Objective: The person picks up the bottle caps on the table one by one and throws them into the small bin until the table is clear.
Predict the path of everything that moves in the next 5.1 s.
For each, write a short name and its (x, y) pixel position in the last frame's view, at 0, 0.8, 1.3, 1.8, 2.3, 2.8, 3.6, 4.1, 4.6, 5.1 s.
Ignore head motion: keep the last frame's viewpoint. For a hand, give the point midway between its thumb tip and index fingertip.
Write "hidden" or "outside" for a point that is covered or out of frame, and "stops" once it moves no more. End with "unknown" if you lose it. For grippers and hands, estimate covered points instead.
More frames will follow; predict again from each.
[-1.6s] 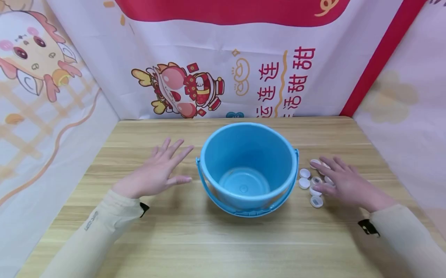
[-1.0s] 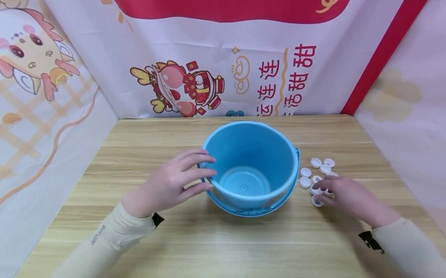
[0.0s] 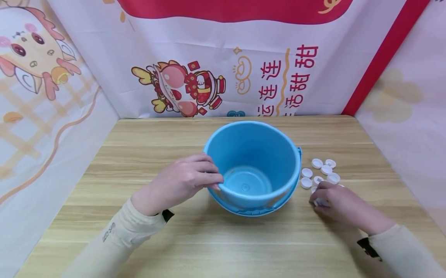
white bottle cap: (319, 202) (320, 141) (279, 135) (255, 143) (240, 176) stops
right hand: (310, 204) (302, 145) (269, 145) (246, 153) (240, 151) (273, 132) (327, 155) (323, 166) stops

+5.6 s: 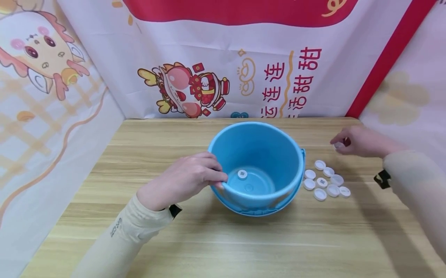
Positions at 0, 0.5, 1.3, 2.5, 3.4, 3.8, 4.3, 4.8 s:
white bottle cap: (339, 145) (330, 106) (268, 121) (239, 186) stops
right hand: (328, 148) (320, 114) (259, 131) (242, 135) (319, 157) (311, 166) stops

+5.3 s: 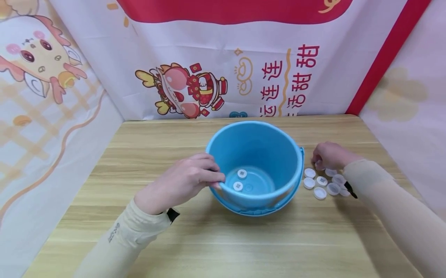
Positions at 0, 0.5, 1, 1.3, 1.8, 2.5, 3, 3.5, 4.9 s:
white bottle cap: (318, 164) (322, 162) (325, 128) (311, 111) (273, 111) (259, 119) (247, 172) stops
right hand: (310, 166) (313, 163) (314, 134) (301, 119) (264, 120) (251, 129) (252, 126) (282, 120) (332, 177)

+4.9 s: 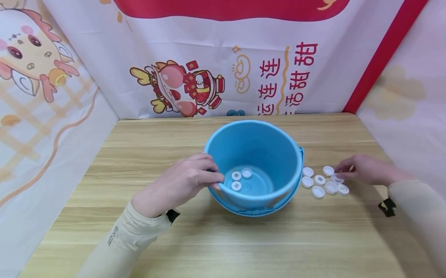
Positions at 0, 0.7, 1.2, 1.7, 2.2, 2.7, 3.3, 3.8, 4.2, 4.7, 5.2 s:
white bottle cap: (337, 178) (339, 179) (342, 170) (336, 137) (296, 118) (260, 124) (262, 129) (260, 173) stops
right hand: (330, 176) (326, 180) (332, 173) (325, 145) (288, 127) (252, 133) (254, 137) (270, 132) (305, 129) (318, 165) (314, 171)

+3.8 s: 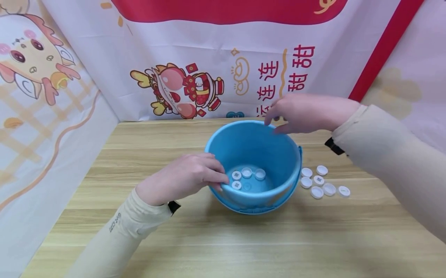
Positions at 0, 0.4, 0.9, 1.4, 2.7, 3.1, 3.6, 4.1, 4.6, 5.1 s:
white bottle cap: (322, 170) (322, 170) (322, 170) (322, 169) (321, 167) (321, 167) (322, 152) (303, 109) (257, 117) (249, 125)
right hand: (268, 133) (303, 129) (316, 165) (312, 172) (312, 172) (313, 173) (315, 155) (296, 118) (251, 126) (242, 133)

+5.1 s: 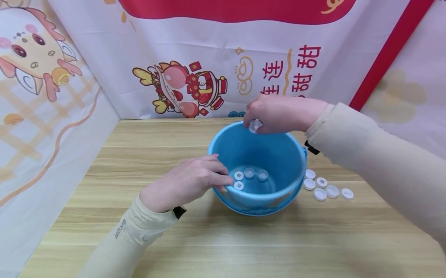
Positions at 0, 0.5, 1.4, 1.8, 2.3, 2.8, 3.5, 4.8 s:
white bottle cap: (255, 126) (240, 168) stops
white bottle cap: (310, 175) (310, 175) (310, 175) (310, 175) (310, 173) (311, 174) (316, 174) (267, 123)
right hand: (247, 133) (240, 129) (310, 136) (308, 168) (302, 178) (303, 178) (308, 177) (260, 132)

